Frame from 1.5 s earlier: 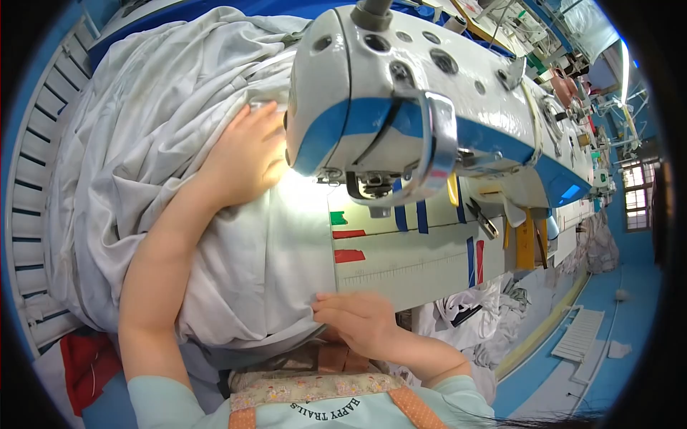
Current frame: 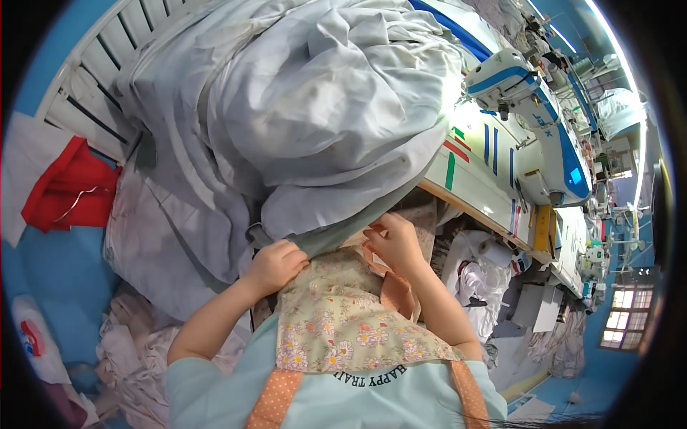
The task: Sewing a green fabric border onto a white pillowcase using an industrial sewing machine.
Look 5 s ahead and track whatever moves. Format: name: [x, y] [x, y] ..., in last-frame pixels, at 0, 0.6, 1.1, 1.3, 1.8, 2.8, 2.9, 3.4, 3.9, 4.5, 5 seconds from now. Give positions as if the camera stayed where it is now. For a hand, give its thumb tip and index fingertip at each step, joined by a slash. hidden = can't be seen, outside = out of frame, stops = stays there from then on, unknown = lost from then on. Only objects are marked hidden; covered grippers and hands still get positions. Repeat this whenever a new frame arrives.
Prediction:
large white fabric with green border layer: [295, 129] [292, 135] [344, 135] [356, 137] [376, 112] [358, 73] [364, 72] [375, 73] [392, 74] [383, 71] [335, 90]
left hand: [306, 265]/[301, 259] [291, 234]/[292, 226] [362, 343]/[361, 336] [368, 338]/[363, 329] [362, 261]/[361, 246] [338, 83]/[331, 81] [352, 72]/[350, 67] [370, 100]/[380, 83] [390, 67]/[388, 45] [394, 39]/[385, 23] [349, 225]/[361, 183]
right hand: [371, 227]/[372, 222] [348, 252]/[349, 248] [401, 289]/[404, 283] [398, 301]/[402, 292] [427, 281]/[433, 273] [390, 242]/[388, 238] [391, 238]/[390, 233] [405, 238]/[407, 228] [429, 207]/[432, 195] [441, 162]/[442, 151] [442, 150]/[443, 142]

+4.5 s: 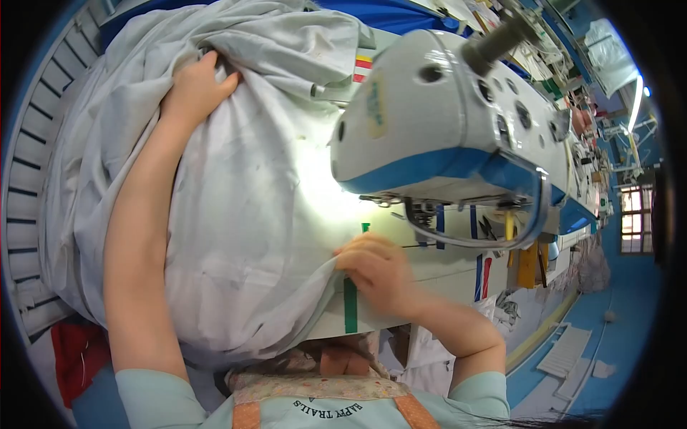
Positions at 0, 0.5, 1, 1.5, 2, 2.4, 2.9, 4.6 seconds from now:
large white fabric with green border layer: [215, 172] [173, 244] [140, 283] [163, 274] [234, 255] [232, 265] [221, 256] [244, 277]
left hand: [235, 74]/[216, 55] [263, 373]/[252, 341] [236, 356]/[232, 349] [234, 353]/[231, 343] [223, 361]/[222, 354] [216, 344]/[224, 336] [213, 340]/[208, 324] [160, 374]/[160, 373]
right hand: [346, 270]/[339, 264] [346, 247]/[340, 243] [263, 364]/[224, 357] [408, 332]/[399, 316] [411, 302]/[412, 288] [270, 384]/[260, 380] [263, 386]/[269, 379] [346, 346]/[342, 341]

